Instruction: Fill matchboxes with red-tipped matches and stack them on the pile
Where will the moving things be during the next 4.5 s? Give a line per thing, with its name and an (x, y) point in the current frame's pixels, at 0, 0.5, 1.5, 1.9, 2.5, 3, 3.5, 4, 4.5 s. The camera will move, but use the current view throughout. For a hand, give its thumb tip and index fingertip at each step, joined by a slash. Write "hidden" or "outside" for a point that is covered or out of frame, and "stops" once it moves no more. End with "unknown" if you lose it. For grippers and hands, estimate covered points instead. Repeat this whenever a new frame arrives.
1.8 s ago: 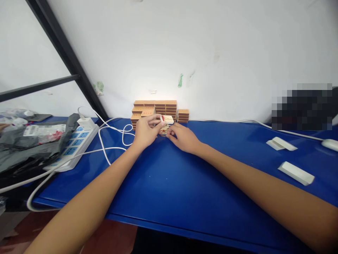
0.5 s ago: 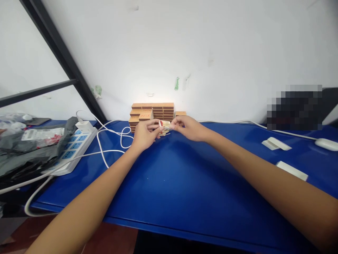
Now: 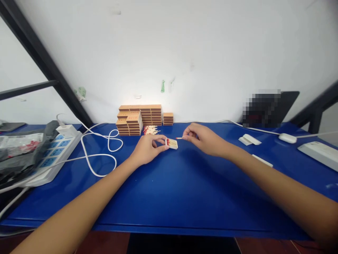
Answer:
white matchbox tray with matches: (172, 143) (179, 152) (183, 155) (183, 156) (183, 156) (181, 157) (181, 158) (179, 153) (172, 145)
red-tipped match: (178, 138) (180, 150) hidden hidden hidden hidden hidden hidden hidden
left hand: (169, 147)/(169, 140) (176, 159)/(174, 151) (177, 157)/(179, 155) (177, 157)/(180, 155) (178, 158)/(179, 158) (179, 162)/(182, 152) (181, 163)/(184, 157) (177, 160)/(178, 148) (173, 151)/(168, 145)
right hand: (182, 137)/(184, 140) (186, 151)/(185, 153) (186, 156)/(185, 158) (186, 157)/(185, 159) (185, 157)/(187, 160) (186, 157)/(188, 159) (186, 158)/(186, 159) (180, 122)/(185, 128) (177, 112)/(182, 117)

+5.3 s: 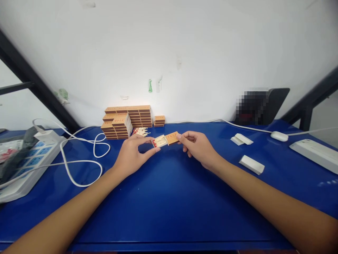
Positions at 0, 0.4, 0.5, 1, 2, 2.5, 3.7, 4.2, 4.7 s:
orange matchbox sleeve: (172, 138) (171, 136) (171, 137) (171, 138) (164, 145) (161, 146) (106, 119) stops
left hand: (159, 149)/(156, 140) (160, 150)/(156, 141) (160, 150)/(157, 140) (159, 150)/(156, 140) (164, 156)/(160, 142) (163, 156)/(161, 141) (110, 127)/(99, 116) (111, 125)/(100, 114) (133, 127)/(134, 126)
right hand: (174, 134)/(179, 143) (173, 134)/(178, 143) (173, 135)/(177, 142) (173, 137)/(176, 142) (167, 144)/(163, 140) (166, 147)/(159, 140) (175, 137)/(174, 139) (215, 120)/(216, 122) unknown

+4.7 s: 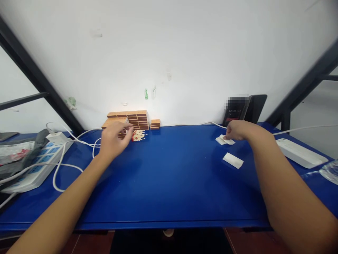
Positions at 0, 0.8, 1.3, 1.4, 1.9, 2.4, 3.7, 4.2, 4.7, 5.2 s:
white matchbox tray: hidden (153, 141) (131, 138) (134, 145) (133, 149) stops
red-tipped match: hidden hidden hidden hidden hidden (138, 145) (142, 146) (137, 153) hidden hidden
left hand: (131, 129)/(132, 128) (153, 149)/(152, 141) (133, 144)/(131, 139) (134, 151)/(133, 144) (131, 157)/(132, 150) (132, 159)/(132, 152) stops

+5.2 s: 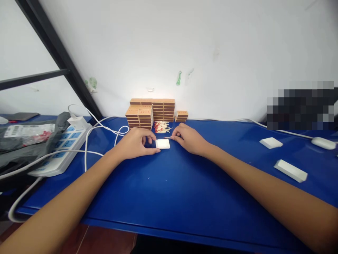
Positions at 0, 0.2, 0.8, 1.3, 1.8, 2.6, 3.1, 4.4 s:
right hand: (172, 137)/(174, 139) (173, 134)/(174, 135) (166, 140)/(167, 142) (167, 136)/(168, 138) (170, 131)/(171, 134) (170, 133)/(170, 135) (165, 135)/(164, 137) (169, 136)/(169, 137)

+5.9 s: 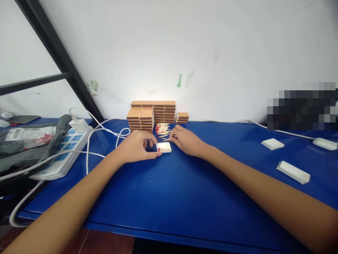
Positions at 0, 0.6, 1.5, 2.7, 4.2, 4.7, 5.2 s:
red-tipped match: (165, 140) (162, 146) hidden hidden hidden hidden hidden
right hand: (170, 138)/(171, 140) (167, 144)/(168, 146) (168, 138)/(166, 139) (170, 139)/(172, 141) (171, 135)/(172, 137) (168, 136)/(166, 136) (171, 136)/(170, 137)

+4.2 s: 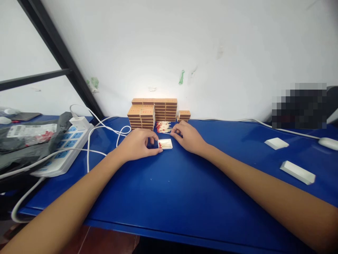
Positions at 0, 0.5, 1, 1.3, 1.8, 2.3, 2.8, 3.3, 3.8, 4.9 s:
right hand: (172, 134)/(173, 135) (169, 135)/(166, 135) (172, 135)/(171, 136) (170, 138)/(171, 140) (172, 140)/(173, 141) (169, 142)/(171, 144) (171, 137)/(172, 140) (172, 136)/(174, 138) (168, 137)/(167, 137) (169, 140)/(169, 143)

